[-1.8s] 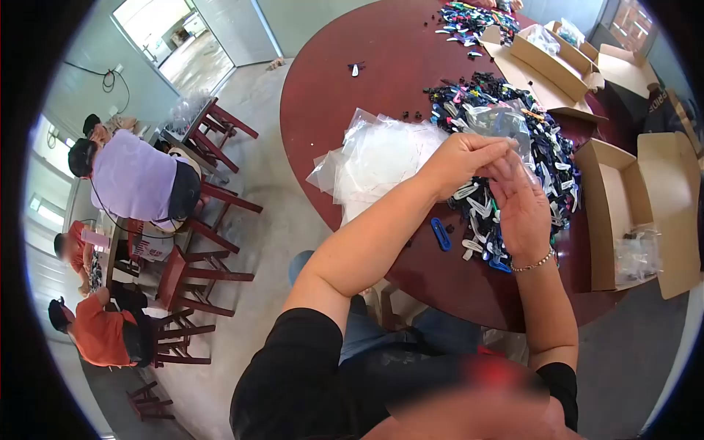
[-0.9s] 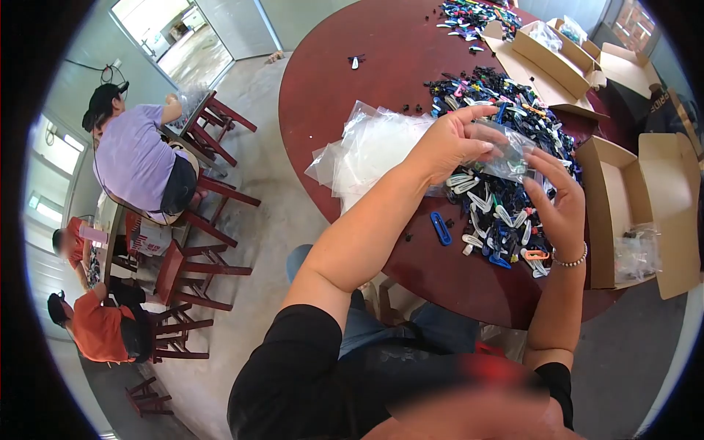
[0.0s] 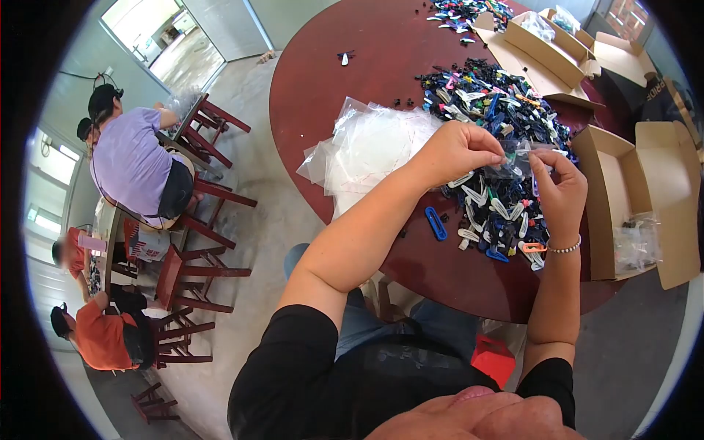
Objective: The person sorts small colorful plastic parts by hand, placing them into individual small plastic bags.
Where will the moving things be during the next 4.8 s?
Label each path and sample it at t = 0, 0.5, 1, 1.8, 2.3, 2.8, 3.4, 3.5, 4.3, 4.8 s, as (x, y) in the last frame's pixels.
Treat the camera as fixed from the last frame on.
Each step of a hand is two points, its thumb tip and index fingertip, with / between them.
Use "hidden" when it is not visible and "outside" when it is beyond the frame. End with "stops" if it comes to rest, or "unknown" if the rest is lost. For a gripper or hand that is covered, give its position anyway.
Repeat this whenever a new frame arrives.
small clear plastic bag: (519, 159) (522, 152) (518, 159) (526, 179) (519, 174) (512, 154) (504, 134) (498, 124) (499, 119) (485, 111)
left hand: (497, 161)/(502, 156) (498, 160)/(498, 159) (498, 168)/(497, 166) (498, 213)/(512, 180) (499, 221)/(508, 205) (499, 216)/(506, 201) (495, 175)/(505, 159) (493, 166)/(502, 151) (496, 159)/(498, 145) (490, 144)/(488, 135)
right hand: (535, 159)/(535, 154) (537, 159)/(534, 156) (524, 164)/(519, 153) (511, 194)/(504, 185) (501, 193)/(488, 183) (504, 191)/(494, 176) (541, 193)/(541, 172) (535, 199)/(535, 171) (531, 173)/(538, 174) (483, 187)/(485, 169)

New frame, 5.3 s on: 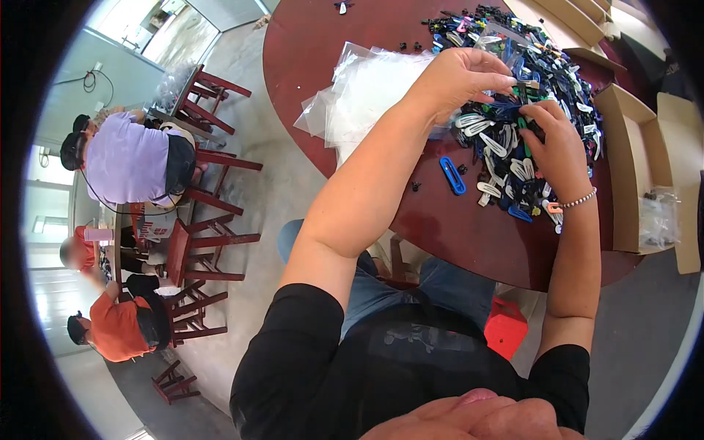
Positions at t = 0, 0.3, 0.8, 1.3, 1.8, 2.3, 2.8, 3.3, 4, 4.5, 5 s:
small clear plastic bag: (500, 46) (503, 49) (503, 49) (504, 53) (513, 59) (552, 109) (547, 109) (512, 81) (502, 62) (503, 65) (541, 96)
left hand: (512, 82)/(508, 75) (514, 85)/(510, 78) (511, 87)/(510, 80) (511, 89)/(511, 83) (517, 93)/(516, 87) (540, 149)/(544, 135) (542, 151)/(546, 141) (519, 71)/(531, 88) (503, 61)/(523, 82) (503, 62)/(521, 81) (533, 115)/(539, 116)
right hand: (525, 132)/(526, 112) (530, 129)/(530, 117) (541, 160)/(535, 133) (536, 129)/(535, 118) (544, 119)/(535, 107) (581, 116)/(577, 95) (566, 124)/(561, 100) (566, 114)/(561, 101) (543, 150)/(542, 136) (533, 143)/(532, 135) (573, 105)/(578, 88)

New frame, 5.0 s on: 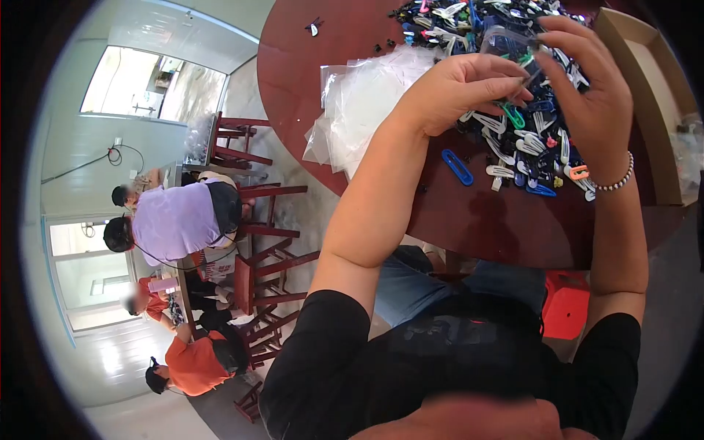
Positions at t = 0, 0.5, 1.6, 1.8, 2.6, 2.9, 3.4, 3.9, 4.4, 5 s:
small clear plastic bag: (510, 55) (464, 37) (507, 53) (507, 55) (693, 148) hidden hidden (685, 125) (674, 89) hidden
bunch of filled plastic bags: (689, 156) (689, 156) (689, 156) (689, 156) (689, 156) (689, 156) (694, 165) (691, 154) (688, 137) (685, 128)
left hand: (511, 80)/(524, 77) (470, 43)/(485, 46) (513, 86)/(528, 83) (511, 83)/(527, 81) (503, 76)/(514, 68) (501, 71)/(510, 65) (494, 66)/(506, 60) (504, 73)/(510, 68) (508, 83)/(517, 72) (429, 20)/(446, 22)
right hand: (548, 52)/(545, 30) (527, 103)/(519, 96) (587, 53)/(584, 26) (537, 61)/(531, 20) unknown

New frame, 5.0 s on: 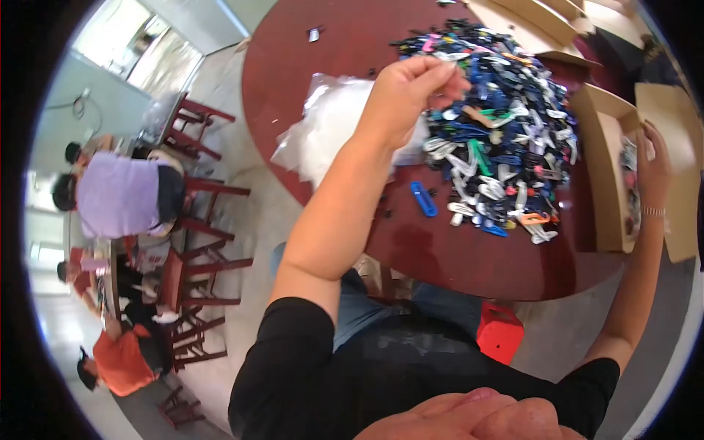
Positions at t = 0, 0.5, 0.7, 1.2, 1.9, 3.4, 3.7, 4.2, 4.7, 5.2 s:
small clear plastic bag: hidden hidden (403, 141) (490, 104) (470, 82) (519, 125) (515, 140) (506, 154) (500, 126) (463, 65)
tiny black claw clip: hidden hidden hidden hidden hidden hidden hidden hidden (431, 194) (467, 167)
left hand: (447, 67)/(458, 72) (400, 49)/(410, 54) (404, 50)/(412, 57) (484, 131)/(483, 139) (472, 97)/(473, 112) (486, 152)/(496, 142) (488, 156)/(498, 144) (476, 192)/(498, 176) (484, 159)/(494, 138) (467, 108)/(465, 95)
right hand: (641, 135)/(643, 122) (412, 151)/(404, 143) (429, 147)/(425, 143) (510, 126)/(512, 127) (464, 152)/(465, 127) (518, 131)/(519, 122) (499, 154)/(501, 144) (488, 177)/(487, 168) (510, 154)/(517, 144) (454, 208)/(435, 194)

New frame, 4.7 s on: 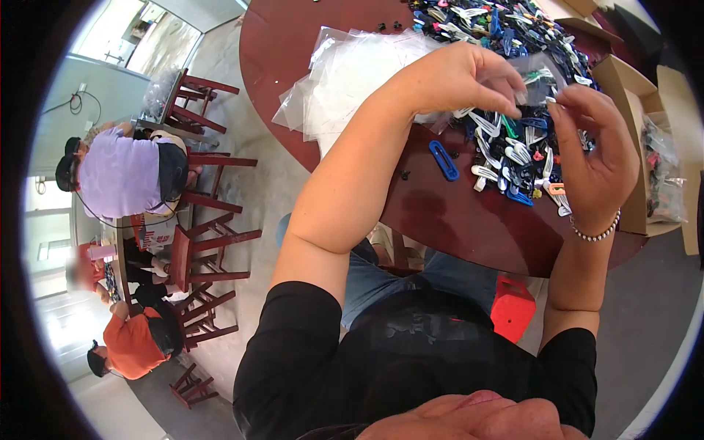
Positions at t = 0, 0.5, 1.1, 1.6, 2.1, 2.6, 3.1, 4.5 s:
small clear plastic bag: (533, 79) (488, 12) (522, 53) (509, 39) (504, 28) (519, 71) (504, 29) (469, 5)
tiny black claw clip: (453, 153) (497, 123) (558, 82) hidden hidden hidden hidden hidden
left hand: (514, 117)/(524, 94) (495, 58)/(490, 45) (510, 98)/(514, 77) (510, 82)/(509, 70) (507, 74)/(505, 63) (518, 116)/(521, 95) (504, 68)/(503, 58) (479, 34)/(479, 32)
right hand: (549, 109)/(556, 98) (478, 170)/(458, 154) (555, 93)/(563, 77) (473, 147)/(464, 133) (427, 184)/(414, 170) (537, 84)/(535, 62) (519, 166)/(516, 152) (599, 132)/(605, 127)

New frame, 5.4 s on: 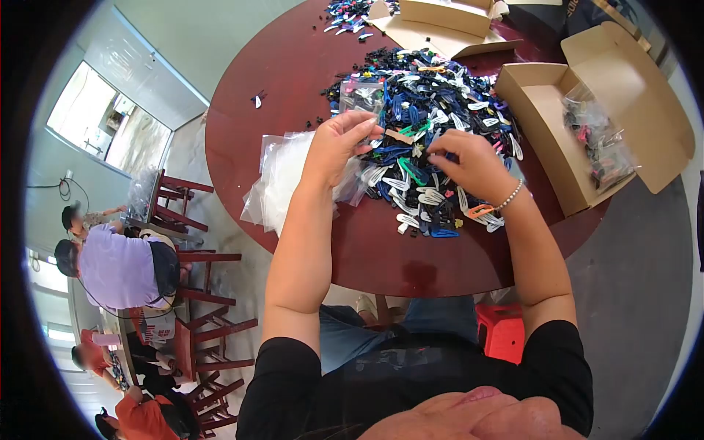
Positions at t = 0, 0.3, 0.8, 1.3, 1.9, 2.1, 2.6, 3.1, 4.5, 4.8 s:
small clear plastic bag: (362, 99) (363, 99) (361, 99) (362, 99) (365, 99) (375, 102) (418, 124) (417, 124) (402, 163) (405, 169)
brown rectangular hair clip: hidden hidden hidden hidden (475, 167) (472, 150) (453, 115) (405, 139) hidden hidden
brown rectangular hair clip: hidden hidden hidden hidden hidden hidden (488, 97) (443, 101) hidden hidden
left hand: (372, 122)/(374, 117) (373, 121)/(376, 117) (371, 120)/(375, 117) (372, 121)/(375, 117) (375, 124)/(378, 118) (380, 126)/(387, 122) (411, 153)/(420, 149) (414, 158)/(424, 150) (413, 166)/(430, 157) (408, 152)/(431, 160)
right hand: (435, 161)/(435, 152) (440, 159)/(439, 147) (505, 124)/(513, 124) (521, 129)/(525, 128) (481, 170)/(472, 160) (476, 158)/(471, 151) (470, 110)/(462, 85) (441, 118)/(440, 101) (409, 145)/(409, 140) (422, 146)/(421, 143)

